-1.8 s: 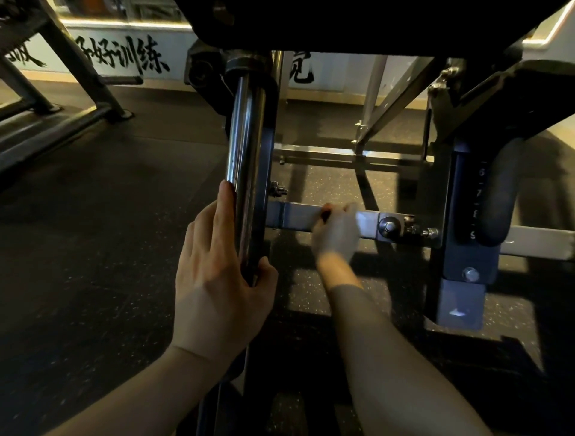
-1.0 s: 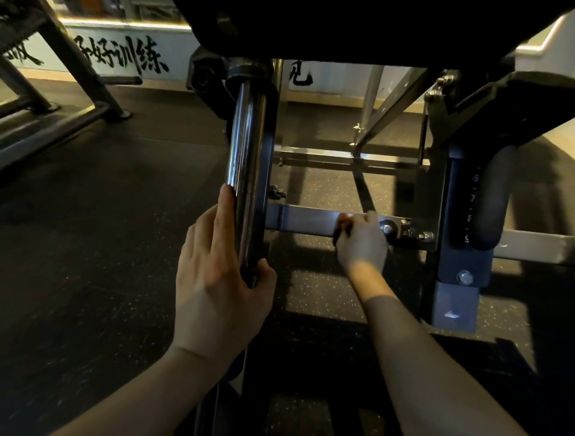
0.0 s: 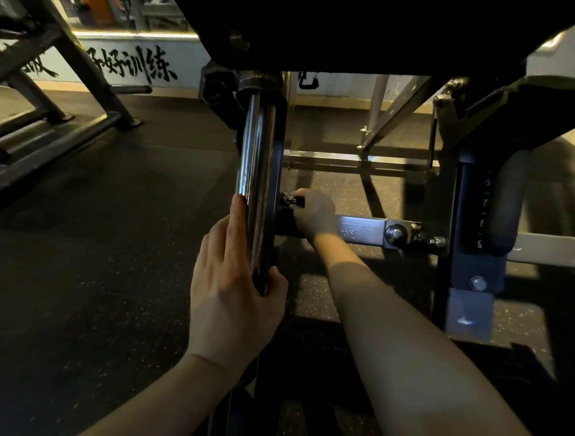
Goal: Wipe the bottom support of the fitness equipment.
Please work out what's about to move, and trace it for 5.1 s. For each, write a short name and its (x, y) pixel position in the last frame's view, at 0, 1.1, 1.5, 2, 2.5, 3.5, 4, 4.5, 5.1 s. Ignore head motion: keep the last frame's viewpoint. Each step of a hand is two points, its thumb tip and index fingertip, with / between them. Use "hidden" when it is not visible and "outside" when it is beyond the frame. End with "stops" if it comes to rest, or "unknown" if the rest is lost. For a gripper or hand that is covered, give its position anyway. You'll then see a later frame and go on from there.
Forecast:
small dark red cloth: (289, 214) (468, 358) (481, 349) (463, 352) (454, 344) (505, 338) (545, 343) (510, 335) (525, 331)
left hand: (272, 270)/(233, 198) (451, 353)/(444, 330) (471, 358)/(458, 342) (420, 342)/(418, 340) (431, 301)/(423, 292) (463, 274)/(438, 255) (456, 275)/(434, 264) (479, 254)/(459, 213) outside/(523, 237)
right hand: (295, 204)/(293, 199) (481, 361)/(483, 324) (476, 347)/(474, 340) (472, 339)/(484, 346) (464, 329)/(475, 341) (524, 326)/(535, 335) (564, 336)/outside (504, 346)/(516, 347) (561, 337)/(565, 331)

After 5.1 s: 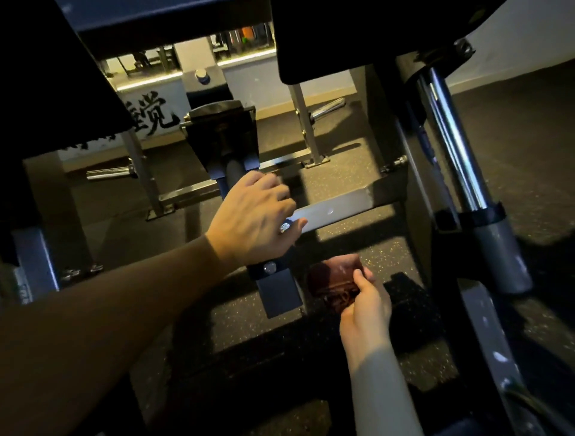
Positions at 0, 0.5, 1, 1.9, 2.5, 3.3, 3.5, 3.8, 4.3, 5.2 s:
small dark red cloth: (334, 280) (318, 211) (315, 212) (358, 201) (305, 211) (346, 201) (357, 193) (312, 221) (353, 341) hidden
left hand: (306, 216)/(283, 216) (301, 214)/(278, 214) (302, 213)/(278, 214) (298, 211)/(279, 210) (297, 212)/(280, 209) (297, 212)/(281, 206) (298, 211)/(281, 208) (302, 215)/(281, 212) (322, 340)/(311, 322) unknown
right hand: (353, 273)/(357, 266) (320, 206)/(321, 193) (312, 213)/(321, 203) (353, 217)/(360, 201) (300, 220)/(298, 216) (351, 223)/(346, 196) (350, 206)/(355, 193) (308, 223)/(308, 219) (355, 330)/(343, 297) unknown

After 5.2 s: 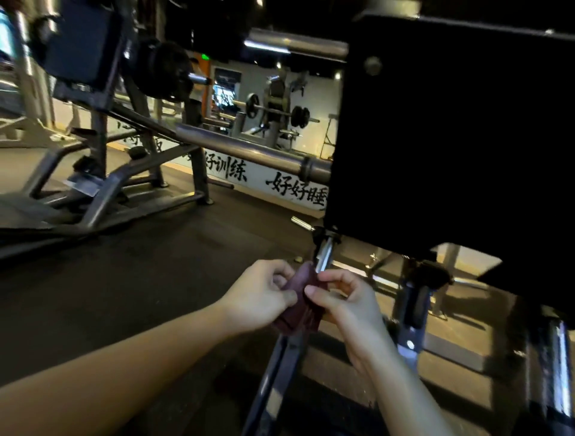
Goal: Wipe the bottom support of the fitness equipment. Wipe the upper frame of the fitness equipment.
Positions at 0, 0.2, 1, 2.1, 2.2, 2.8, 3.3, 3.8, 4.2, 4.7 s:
small dark red cloth: (302, 300) (236, 254) (202, 33) outside outside (268, 24) (282, 32) (292, 32) (286, 31) (316, 36)
left hand: (290, 298)/(298, 290) (229, 253)/(236, 244) (204, 18)/(206, 19) outside outside (252, 12)/(256, 9) (255, 33)/(270, 29) (259, 32)/(272, 32) (260, 32)/(273, 36) (262, 25)/(275, 35)
right hand: (306, 290)/(314, 275) (242, 244)/(245, 234) (224, 37)/(226, 42) outside outside (276, 18)/(280, 13) (287, 27)/(290, 23) (286, 34)/(300, 27) (282, 32)/(292, 28) (313, 35)/(323, 33)

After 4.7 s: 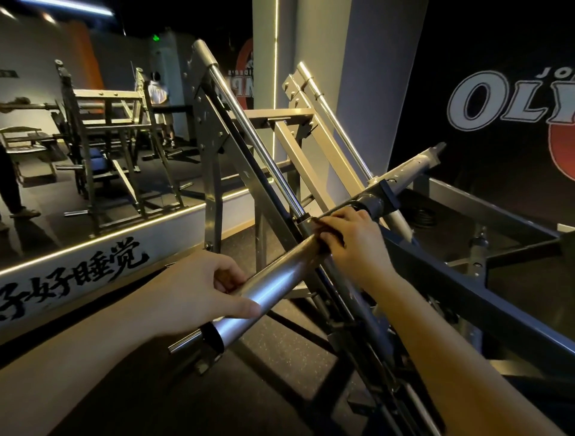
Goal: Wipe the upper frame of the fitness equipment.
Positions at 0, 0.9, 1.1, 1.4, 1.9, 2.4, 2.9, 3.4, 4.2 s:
small dark red cloth: (327, 234) (344, 217) (333, 223) (344, 218) (255, 297) (250, 301) (278, 207) (255, 235) (321, 224)
left hand: (265, 309)/(255, 282) (290, 282)/(271, 278) (289, 282)/(282, 268) (289, 283)/(279, 275) (230, 280)/(245, 282) (221, 287)/(228, 289) (272, 184)/(275, 192) (259, 224)/(273, 217) (321, 208)/(332, 203)
right hand: (322, 234)/(318, 217) (343, 215)/(337, 206) (332, 223)/(328, 210) (340, 217)/(336, 207) (262, 312)/(246, 283) (253, 304)/(240, 287) (276, 209)/(290, 186) (307, 232)/(308, 222) (251, 284)/(258, 273)

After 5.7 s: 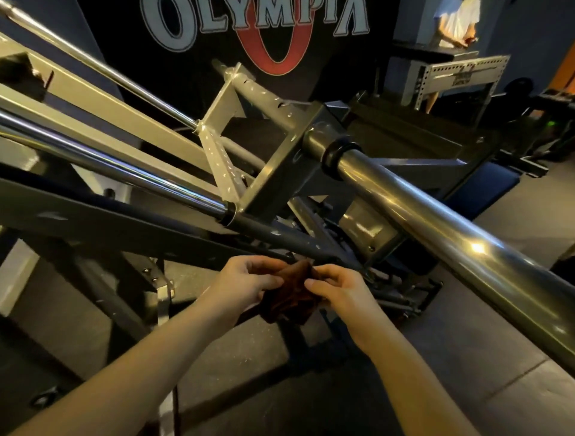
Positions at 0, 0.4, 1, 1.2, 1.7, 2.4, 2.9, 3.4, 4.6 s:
small dark red cloth: (290, 293) (298, 276) (281, 241) (287, 240) (291, 239) (295, 236) (307, 239) (312, 241) (316, 248)
left hand: (283, 277)/(291, 265) (283, 261)/(285, 248) (245, 222)/(245, 193) (244, 225)/(242, 194) (246, 229)/(242, 192) (250, 228)/(243, 191) stops
right hand: (308, 282)/(303, 272) (301, 267)/(301, 260) (282, 235)/(296, 228) (292, 233)/(300, 227) (292, 233)/(299, 225) (293, 229)/(300, 220) (305, 237)/(310, 227) (308, 242)/(316, 233) (313, 243)/(319, 239)

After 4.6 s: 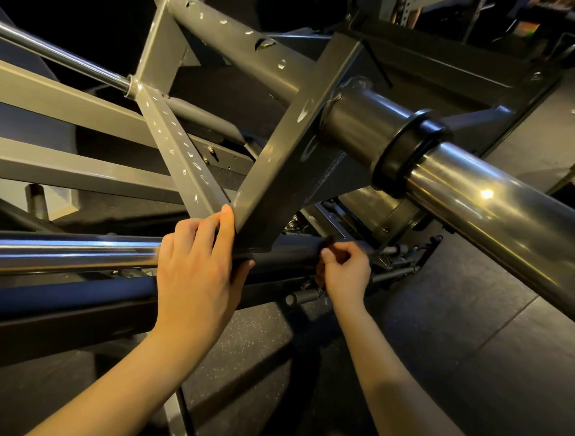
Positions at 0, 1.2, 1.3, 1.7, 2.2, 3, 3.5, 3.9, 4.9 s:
small dark red cloth: (331, 258) (293, 287) (294, 286) (292, 227) (273, 236) (289, 220) (296, 195) (300, 186) (303, 188)
left hand: (243, 265)/(216, 213) (246, 272)/(222, 215) (249, 278)/(224, 216) (243, 232)/(235, 208) (241, 227)/(235, 197) (260, 189)/(250, 157) (261, 189)/(251, 164) (260, 189)/(253, 165) (260, 190)/(257, 166)
right hand: (326, 251)/(333, 244) (299, 268)/(299, 259) (304, 267)/(305, 256) (305, 222)/(309, 194) (265, 222)/(271, 219) (296, 204)/(301, 191) (309, 174)/(315, 164) (311, 160)/(316, 152) (315, 149)/(319, 154)

